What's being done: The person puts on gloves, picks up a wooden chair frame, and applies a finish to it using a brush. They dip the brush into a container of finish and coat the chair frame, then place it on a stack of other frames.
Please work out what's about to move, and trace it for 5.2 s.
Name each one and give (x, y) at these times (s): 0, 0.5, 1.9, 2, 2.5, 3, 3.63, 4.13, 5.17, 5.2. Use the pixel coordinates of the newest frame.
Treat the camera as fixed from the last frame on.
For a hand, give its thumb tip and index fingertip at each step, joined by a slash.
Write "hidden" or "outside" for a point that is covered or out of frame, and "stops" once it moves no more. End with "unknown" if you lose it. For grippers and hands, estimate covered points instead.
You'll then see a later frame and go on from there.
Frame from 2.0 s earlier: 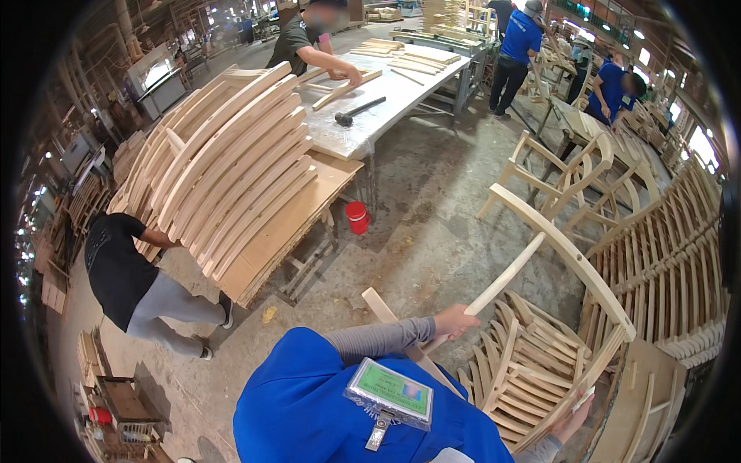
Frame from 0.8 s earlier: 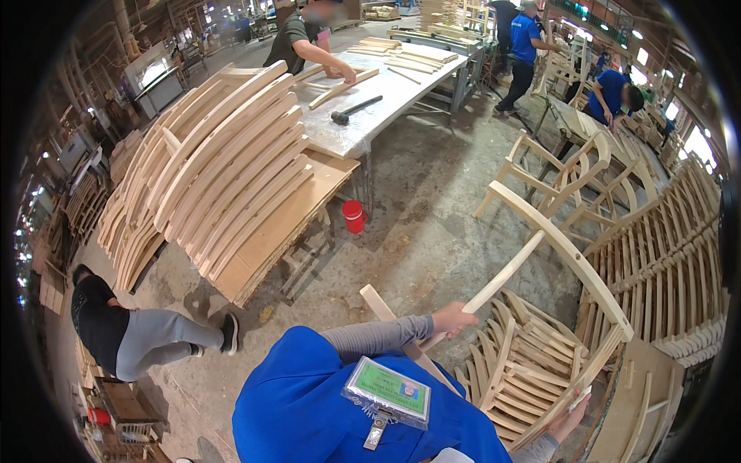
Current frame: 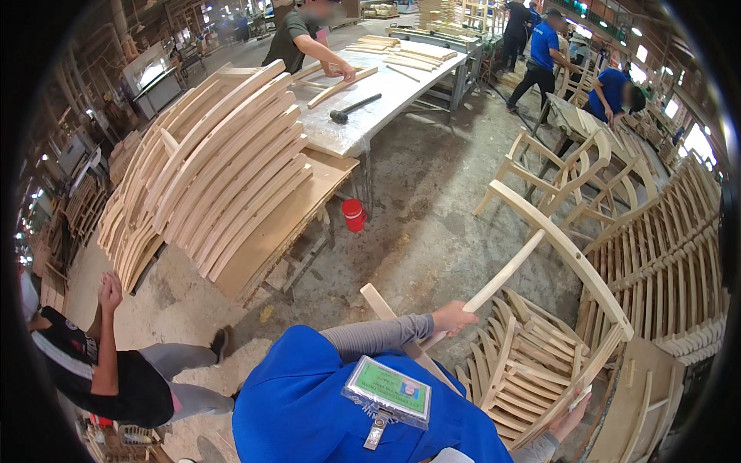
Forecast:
wooden chair frame: (507, 271) (506, 271) (528, 298) (523, 289) (501, 262) (494, 257) (508, 263) (512, 267) (516, 284) (517, 283)
small white rag: (580, 398) (580, 398) (559, 447) (564, 437) (574, 401) (572, 392) (569, 406) (564, 417) (555, 441) (557, 440)
left hand: (478, 319)/(469, 322) (478, 319)/(469, 321) (490, 333)/(479, 329) (485, 326)/(476, 324) (467, 302)/(459, 303) (465, 293)/(455, 294) (475, 297)/(466, 295) (477, 301)/(468, 299) (478, 315)/(470, 312) (479, 315)/(470, 312)
right hand: (592, 395)/(580, 389) (592, 394)/(579, 388) (569, 449)/(559, 441) (574, 439)/(562, 433) (584, 401)/(572, 396) (584, 392)/(571, 386) (580, 407)/(567, 401) (577, 418)/(565, 410) (568, 440)/(558, 431) (569, 439)/(559, 431)

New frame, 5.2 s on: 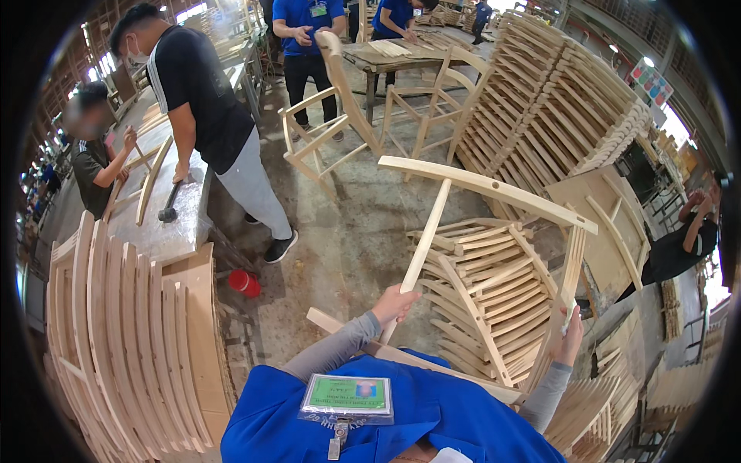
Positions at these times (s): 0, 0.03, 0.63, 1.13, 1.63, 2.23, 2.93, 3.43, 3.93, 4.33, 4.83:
wooden chair frame: (426, 237) (426, 236) (428, 236) (418, 237) (373, 237) (369, 231) (281, 273) (222, 310) (135, 184) stops
small white rag: (570, 317) (571, 316) (569, 315) (566, 307) (542, 280) (534, 273) (456, 192) (404, 156) (506, 254) (495, 267) (455, 258)
left hand: (421, 293)/(412, 296) (421, 293)/(412, 296) (422, 291)/(414, 295) (418, 292)/(409, 296) (391, 292)/(382, 298) (389, 290)/(380, 296) (330, 311)/(328, 319) (274, 320)/(276, 331) (191, 309)/(199, 295) outside/(554, 427) outside/(571, 412)
right hand: (579, 308)/(564, 309) (579, 308)/(565, 309) (578, 308)/(565, 307) (574, 301)/(560, 303) (552, 272)/(538, 275) (541, 265)/(529, 266) (461, 183)/(447, 198) (412, 153)/(397, 165) (514, 242)/(497, 245) (501, 255)/(484, 264) (457, 247)/(445, 261)

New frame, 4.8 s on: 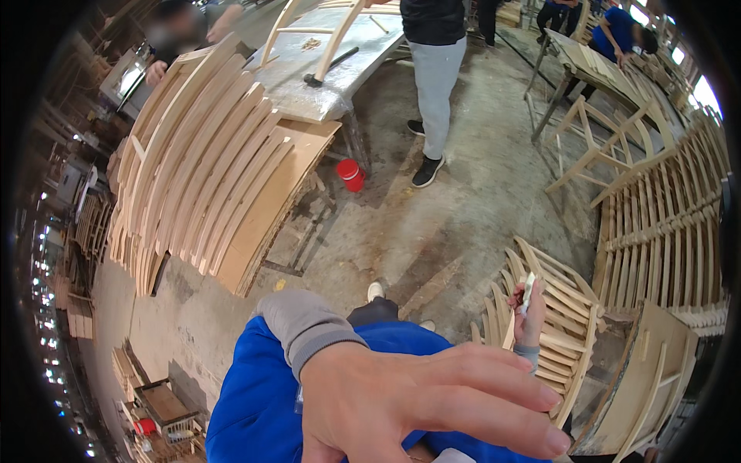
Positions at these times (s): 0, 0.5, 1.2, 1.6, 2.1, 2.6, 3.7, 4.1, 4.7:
small white rag: (528, 291) (467, 207) (300, 150) (288, 152) (331, 86) (313, 90) (216, 326) (169, 339) (140, 329)
left hand: outside (200, 224)/(282, 231) (307, 172)/(313, 168) (294, 169)/(290, 168) (324, 105)/(323, 104) (311, 116)/(311, 116) (246, 338)/(246, 339) (196, 351)/(196, 352) (156, 341)/(156, 339)
right hand: (538, 283)/(519, 285) (472, 209)/(475, 207) (311, 164)/(311, 162) (407, 116)/(420, 109) (511, 96)/(512, 91) (471, 78)/(477, 79) (283, 292)/(284, 296) (194, 335)/(192, 338) (158, 330)/(159, 331)

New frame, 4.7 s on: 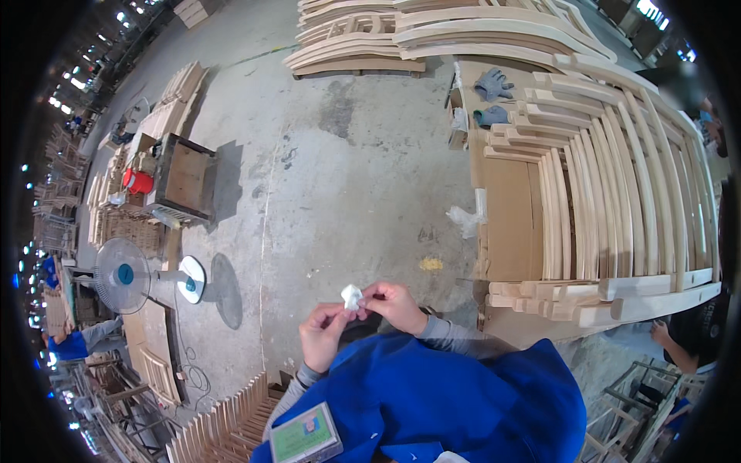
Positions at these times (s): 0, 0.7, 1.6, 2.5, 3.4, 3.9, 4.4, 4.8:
small white rag: (352, 297) (385, 110) (494, 184) (528, 196) stops
left hand: (345, 310)/(346, 308) (374, 121)/(376, 124) (475, 117)/(486, 123) (488, 69)/(489, 70) (527, 72)/(539, 82) (526, 87)/(528, 105) (547, 38)/(556, 53) (533, 55)/(537, 64)
right hand: (363, 296)/(360, 294) (390, 125)/(385, 126) (511, 199)/(512, 201) (494, 75)/(496, 79) (498, 68)/(498, 76) (473, 48)/(475, 54) (476, 43)/(478, 48) (474, 36)/(476, 43)

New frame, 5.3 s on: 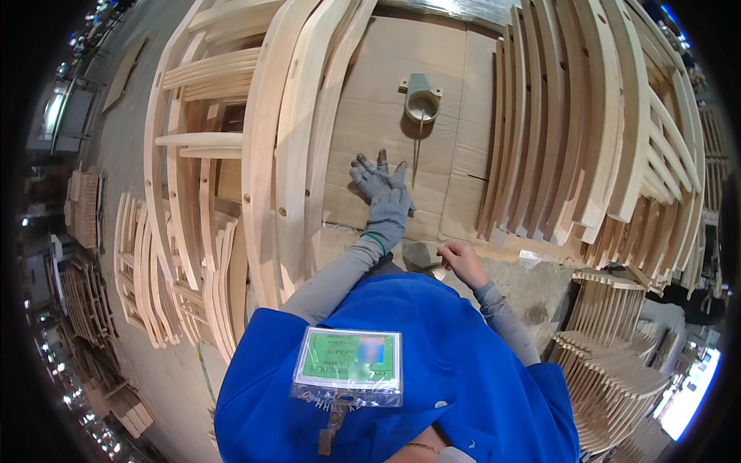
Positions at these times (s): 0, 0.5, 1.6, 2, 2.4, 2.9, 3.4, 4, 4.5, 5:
wooden chair frame: (674, 139) (674, 139) (674, 139) (674, 139) (674, 139) (674, 139) (674, 139) (674, 139) (662, 136) (668, 153)
cup of finish with gray handle: (421, 104) (421, 104) (421, 104) (421, 104) (421, 104) (425, 113) (470, 191) (607, 206) (498, 155) (585, 222)
thin wooden brush stick: (419, 133) (419, 133) (419, 133) (419, 133) (421, 139) (455, 170) (608, 322) (697, 226) (655, 118) (665, 140)
left hand: (404, 203)/(399, 189) (433, 232)/(434, 221) (481, 291)/(480, 279) (474, 229)/(475, 219) (400, 87)/(390, 92) (405, 98)/(410, 101) (395, 151)/(489, 142) (546, 153)/(603, 128) (413, 150)/(470, 86) (527, 244)/(540, 126)
right hand: (439, 247)/(440, 257) (430, 229)/(423, 217) (454, 232)/(418, 251) (437, 162)/(426, 152) (421, 169)/(415, 148) (442, 170)/(448, 155) (600, 325)/(614, 318) (663, 250)/(692, 229) (642, 142)/(653, 120) (661, 166)/(664, 133)

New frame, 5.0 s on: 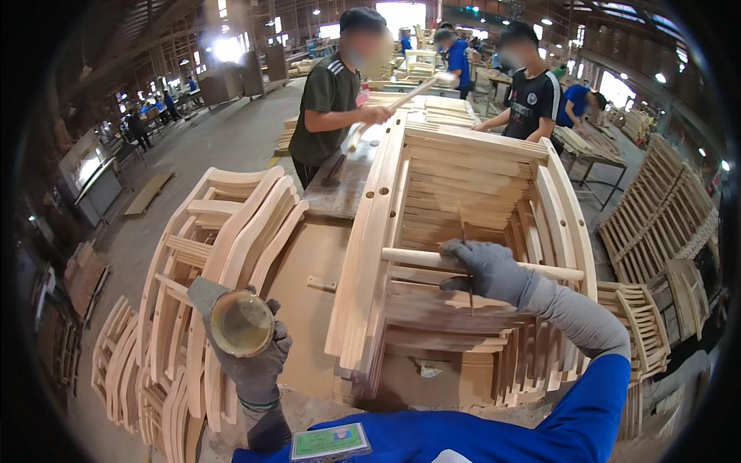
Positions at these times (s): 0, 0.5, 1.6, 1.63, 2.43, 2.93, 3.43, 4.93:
wooden chair frame: (391, 109) (391, 109) (450, 199) (453, 196) (451, 223) (458, 276) stops
cup of finish with gray handle: (241, 323) (224, 320) (300, 177) (306, 174) (302, 206) (299, 267) (288, 273) (295, 323)
thin wooden brush stick: (467, 255) (645, 180) (533, 175) (532, 178) hidden hidden (571, 222) (360, 320)
left hand: (211, 324)/(248, 292) (189, 326)/(228, 282) (265, 164)/(306, 157) (269, 162)/(308, 155) (264, 195)/(285, 174) (262, 277)/(272, 252) (290, 281)/(259, 250) (244, 318)/(271, 258)
right hand: (448, 284)/(451, 251) (656, 175)/(650, 149) (520, 180)/(544, 151) (521, 182)/(545, 151) (548, 212)/(559, 194) (574, 262)/(584, 233) (521, 220)/(508, 196) (391, 349)/(390, 335)

